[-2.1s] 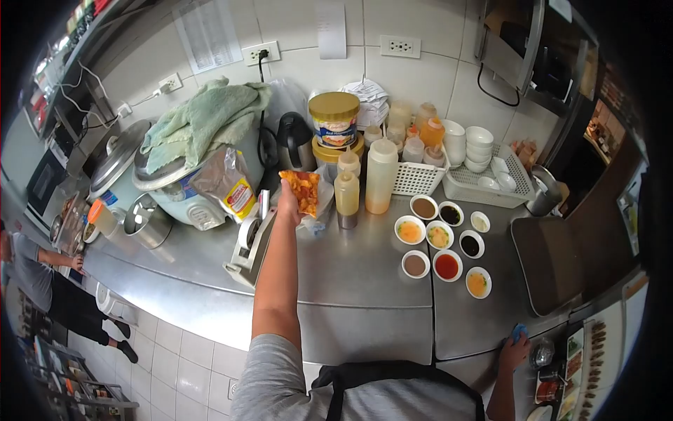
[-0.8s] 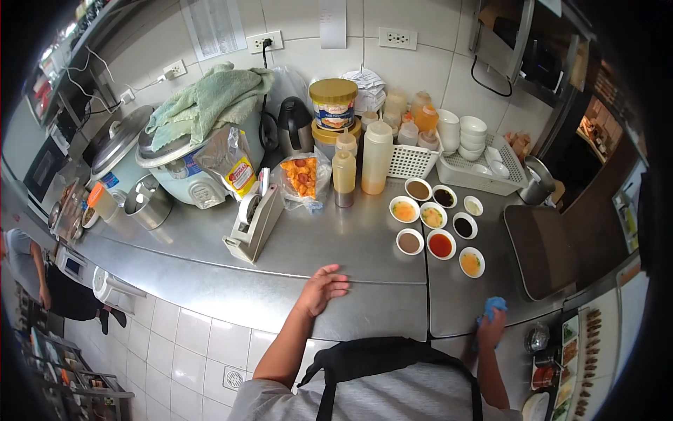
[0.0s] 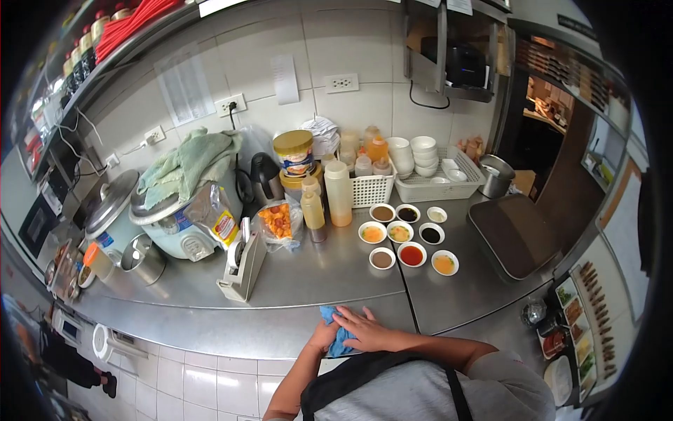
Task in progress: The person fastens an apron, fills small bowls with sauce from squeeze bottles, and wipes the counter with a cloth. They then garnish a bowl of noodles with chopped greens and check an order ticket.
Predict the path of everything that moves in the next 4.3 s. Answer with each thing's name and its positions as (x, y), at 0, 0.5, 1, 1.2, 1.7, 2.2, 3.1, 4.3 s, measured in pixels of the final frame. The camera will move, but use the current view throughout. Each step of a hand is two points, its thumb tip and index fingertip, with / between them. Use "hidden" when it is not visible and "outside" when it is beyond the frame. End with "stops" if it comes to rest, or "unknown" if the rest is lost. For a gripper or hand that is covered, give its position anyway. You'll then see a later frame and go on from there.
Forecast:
blue cleaning cloth: (338, 332) (352, 330) (331, 335) (331, 341) (398, 313) (384, 309) (306, 304) (504, 302)
left hand: (344, 316)/(346, 307) (350, 321)/(353, 319) (315, 333)/(305, 321) (319, 333)/(314, 323) (319, 334)/(314, 326) (321, 333)/(317, 326) (309, 335)/(287, 321) (316, 332)/(306, 320)
right hand: (347, 343)/(336, 315) (355, 328)/(345, 319) (338, 341)/(327, 319) (336, 347)/(322, 331) (406, 313)/(411, 296) (390, 300)/(388, 290) (312, 325)/(304, 315) (497, 303)/(504, 294)

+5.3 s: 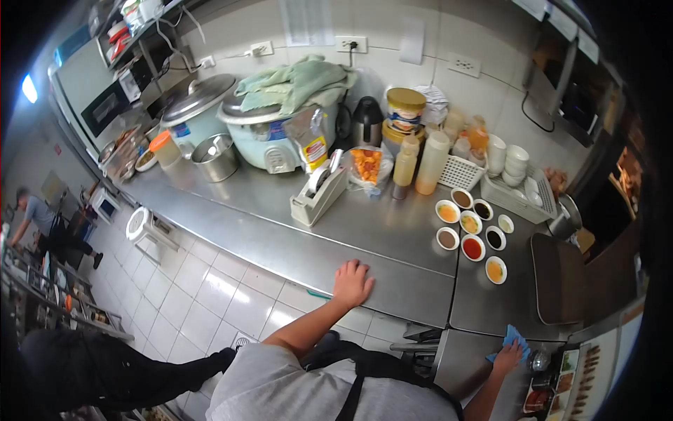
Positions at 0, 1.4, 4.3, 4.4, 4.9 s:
blue cleaning cloth: (512, 344) (473, 381) hidden (479, 389) (492, 389)
left hand: (371, 281)/(366, 268) (373, 259)/(370, 244) unknown
right hand: (509, 348)/(517, 340) (477, 389)/(485, 386) unknown

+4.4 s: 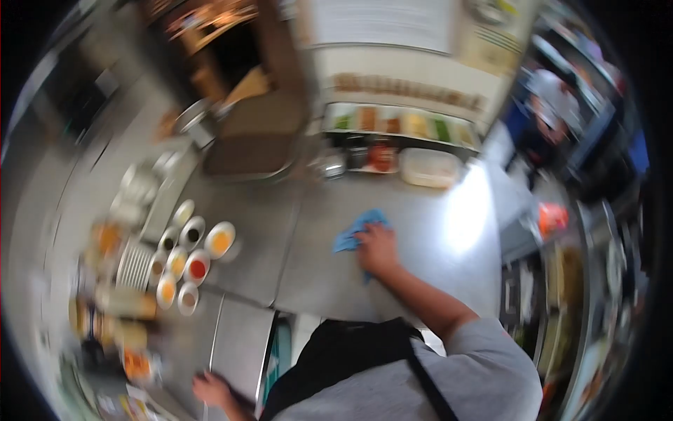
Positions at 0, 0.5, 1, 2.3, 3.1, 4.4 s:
blue cleaning cloth: (360, 234) (342, 240) (260, 287) (187, 395) (176, 398) (171, 370)
left hand: (206, 371)/(195, 375) (202, 375)/(191, 379) (203, 389)/(193, 388) outside outside (129, 368)/(137, 367)
right hand: (364, 247)/(359, 235) (354, 239)/(348, 228) (278, 280)/(271, 272) (204, 384)/(195, 378) (204, 377)/(193, 370) (290, 274)/(288, 274)

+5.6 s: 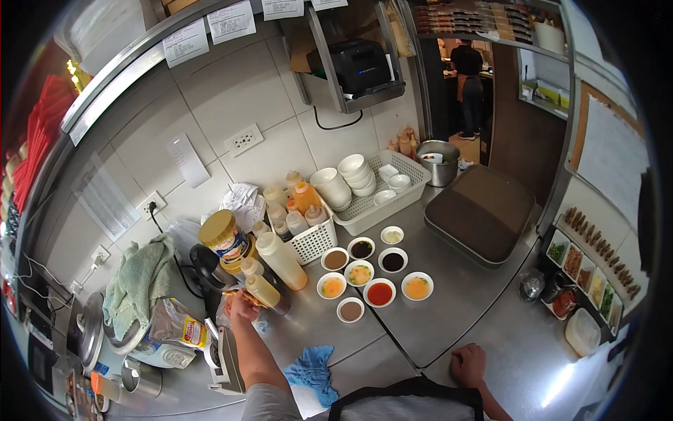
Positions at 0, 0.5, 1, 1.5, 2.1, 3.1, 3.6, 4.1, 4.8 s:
pepperoni pizza slice: (242, 301) (238, 297) (228, 282) (333, 407) (351, 388) (234, 305) stops
blue cleaning cloth: (312, 372) (312, 372) (312, 372) (312, 372) (312, 372) (312, 372) (312, 372) (310, 359) (305, 343)
left hand: (239, 288)/(248, 291) (232, 288)/(243, 289) (184, 300)/(210, 255) (184, 408)/(304, 386) outside/(348, 363) (223, 295)/(234, 296) (247, 321)/(242, 322) (319, 358)/(298, 342) (297, 334)/(289, 326)

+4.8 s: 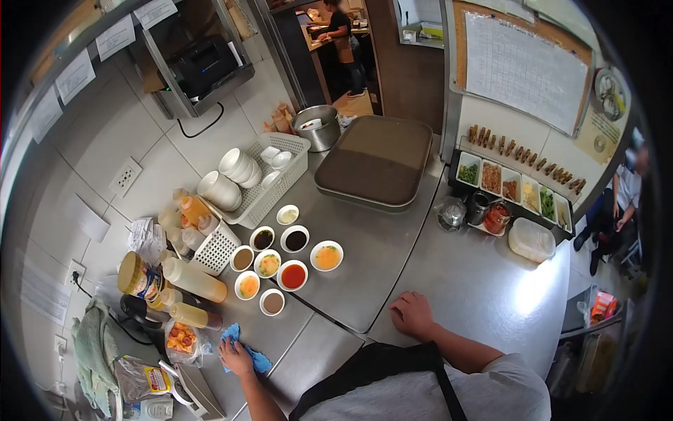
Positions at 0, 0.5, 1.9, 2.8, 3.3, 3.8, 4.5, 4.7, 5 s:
blue cleaning cloth: (242, 350) (242, 351) (242, 350) (258, 347) (242, 350) (236, 354) stops
left hand: (237, 343)/(228, 338) (237, 343)/(228, 339) (237, 343)/(228, 339) (244, 341)/(236, 342) (242, 345)/(233, 340) (240, 344)/(232, 339) (229, 335)/(220, 333) (220, 319)/(201, 322) (224, 296)/(195, 300)

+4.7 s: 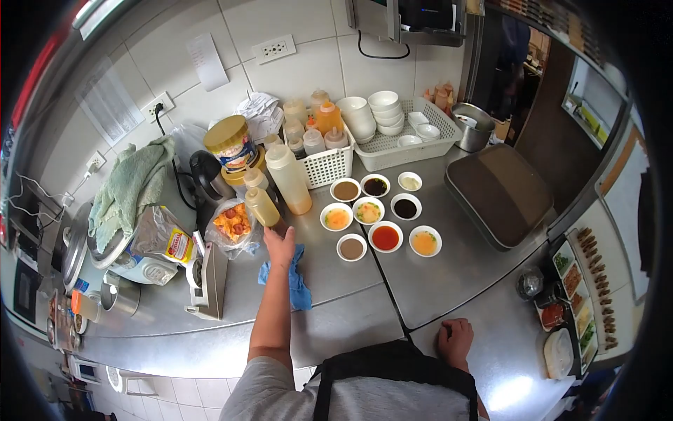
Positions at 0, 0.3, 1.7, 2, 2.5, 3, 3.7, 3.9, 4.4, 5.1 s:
large white bowl of noodles: hidden hidden (529, 413) (531, 408) (504, 373) (484, 313) (482, 305) stops
left hand: (291, 230)/(268, 221) (316, 213)/(284, 198) (306, 230)/(287, 214) (316, 235)/(294, 216) (335, 266)/(323, 243) (310, 303)/(297, 280) (308, 306)/(300, 291) (305, 306)/(299, 292) stops
right hand: (446, 329)/(447, 326) (446, 328)/(447, 324) outside outside (512, 400)/(514, 396) (508, 336)/(510, 329) (505, 332)/(507, 329) (502, 329)/(503, 324) (536, 327)/(537, 324) (570, 276)/(572, 279)

